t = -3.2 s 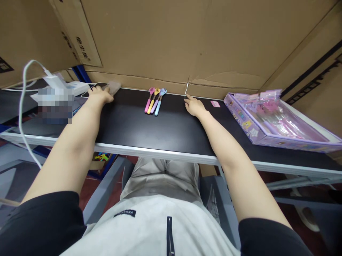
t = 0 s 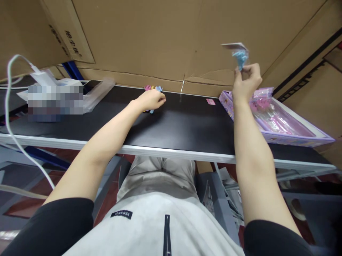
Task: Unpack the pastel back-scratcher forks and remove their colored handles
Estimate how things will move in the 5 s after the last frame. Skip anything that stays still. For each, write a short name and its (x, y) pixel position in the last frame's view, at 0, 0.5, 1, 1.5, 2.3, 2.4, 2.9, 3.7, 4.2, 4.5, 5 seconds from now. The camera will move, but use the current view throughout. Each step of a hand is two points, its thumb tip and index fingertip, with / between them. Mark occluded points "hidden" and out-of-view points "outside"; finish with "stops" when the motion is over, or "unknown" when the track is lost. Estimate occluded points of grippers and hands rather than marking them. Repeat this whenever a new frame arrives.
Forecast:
blue back-scratcher fork: (240, 63) (206, 90) (196, 95) (189, 96) (152, 86) (152, 82) hidden hidden (150, 92) stops
clear plastic sleeve: (240, 63) (214, 80) (201, 92) (200, 94) (220, 92) (220, 92) (218, 93) (217, 93) (215, 93) (214, 93) (210, 94)
small purple label card: (235, 46) (247, 55) (229, 85) (226, 90) (252, 93) (252, 94) (251, 93) (250, 93) (249, 93) (247, 92) (243, 90)
left hand: (163, 100)/(164, 103) (171, 102)/(171, 104) (172, 104)/(171, 105) (167, 101)/(167, 101) (162, 89)/(157, 84) (161, 86)/(154, 83) (159, 86)/(152, 82) (159, 91)/(152, 88) (151, 110)/(147, 108) (153, 110)/(150, 106) (149, 106)/(147, 107)
right hand: (238, 72)/(238, 70) (210, 74)/(208, 75) (208, 83)/(205, 85) (227, 87)/(221, 85) (251, 91)/(247, 84) (251, 90)/(245, 85) (250, 90)/(244, 85) (249, 88)/(242, 85) (247, 88)/(241, 85) (245, 89)/(238, 84) (240, 88)/(233, 84)

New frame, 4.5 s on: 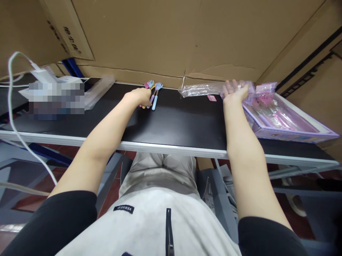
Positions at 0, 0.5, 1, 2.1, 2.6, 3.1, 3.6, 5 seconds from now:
clear plastic sleeve: (215, 90) (212, 91) (199, 110) (187, 124) (177, 125) (173, 127) (162, 123) (158, 114)
small purple label card: (250, 88) (245, 86) (211, 81) (183, 87) (177, 85) (177, 89) (177, 88) (212, 98)
left hand: (153, 107)/(151, 103) (149, 103)/(148, 104) (149, 104)/(149, 107) (180, 93)/(177, 96) (174, 92)/(170, 93) (176, 94)/(173, 95) (169, 94)/(169, 93) (159, 88)/(159, 88)
right hand: (247, 85)/(240, 79) (242, 84)/(235, 79) (207, 78)/(207, 81) (177, 88)/(185, 89) (171, 89)/(174, 90) (178, 86)/(179, 84) (178, 83)/(185, 88) (211, 97)/(210, 96)

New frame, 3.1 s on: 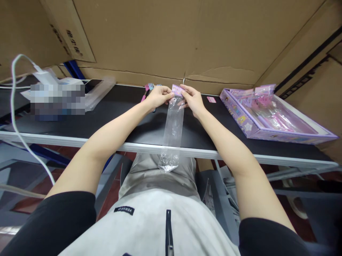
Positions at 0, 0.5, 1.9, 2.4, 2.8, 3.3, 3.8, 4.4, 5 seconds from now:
clear plastic sleeve: (173, 128) (162, 124) (157, 115) (151, 112) (160, 108) (132, 69) (104, 88) (108, 84) (109, 85)
small purple label card: (177, 91) (177, 90) (211, 99) stops
left hand: (176, 96)/(173, 96) (169, 95)/(169, 94) (159, 90)/(159, 89) (161, 88)/(161, 87) (176, 96)/(170, 82) (139, 79)/(137, 57) (115, 95)/(106, 84) (121, 92)/(105, 81) (123, 93)/(107, 84)
right hand: (178, 88)/(179, 86) (178, 85)/(185, 90) (211, 98)/(210, 98) (177, 98)/(171, 82) (181, 92)/(179, 84) (183, 95)/(180, 85) (183, 101)/(177, 96) stops

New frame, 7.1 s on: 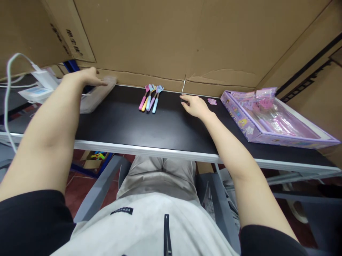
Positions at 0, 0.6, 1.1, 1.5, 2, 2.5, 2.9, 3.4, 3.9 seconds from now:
blue back-scratcher fork: hidden hidden hidden hidden (273, 63) (210, 89) (198, 97) (194, 98) (188, 98)
clear plastic sleeve: hidden hidden hidden hidden (276, 56) (219, 85) (206, 95) (204, 95) (200, 97)
small purple label card: hidden hidden hidden hidden (290, 11) (257, 65) (236, 80) (234, 81) (229, 87)
left hand: (112, 88)/(97, 75) (154, 92)/(154, 95) (160, 100)/(159, 103) (161, 101)/(160, 104) (162, 100)/(160, 103) (172, 103)/(171, 101) (172, 107)/(170, 107) (169, 107)/(168, 106) (165, 105)/(163, 104)
right hand: (183, 104)/(178, 97) (217, 88)/(214, 85) (241, 105)/(242, 110) unknown

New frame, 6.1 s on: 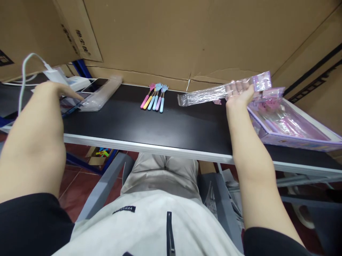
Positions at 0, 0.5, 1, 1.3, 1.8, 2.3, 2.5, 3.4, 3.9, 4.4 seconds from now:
clear plastic sleeve: (223, 91) (222, 91) (213, 100) (197, 114) (183, 127) (167, 125) (167, 125) (171, 119) stops
small purple label card: (262, 82) (261, 80) (245, 76) (204, 83) (187, 89) (189, 95) (188, 96) (207, 99) (214, 100) (215, 100)
right hand: (253, 84)/(244, 81) (251, 83)/(243, 80) (237, 80)/(231, 80) (196, 86)/(206, 90) (184, 94)/(188, 93) (190, 94)/(193, 94) (192, 94)/(194, 95) unknown

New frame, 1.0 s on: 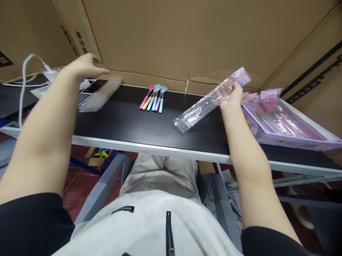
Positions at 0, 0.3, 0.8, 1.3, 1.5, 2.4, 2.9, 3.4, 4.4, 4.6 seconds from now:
clear plastic sleeve: (212, 101) (196, 115) (181, 128) (166, 125) (166, 125) (169, 119) (169, 120) (169, 121) (162, 113) (162, 112)
small purple label card: (242, 77) (202, 84) (185, 90) (187, 96) (187, 96) (206, 99) (213, 100) (214, 100) stops
right hand: (235, 81)/(229, 81) (195, 87)/(204, 91) (182, 94)/(186, 94) (189, 94)/(192, 95) (191, 95)/(192, 95) unknown

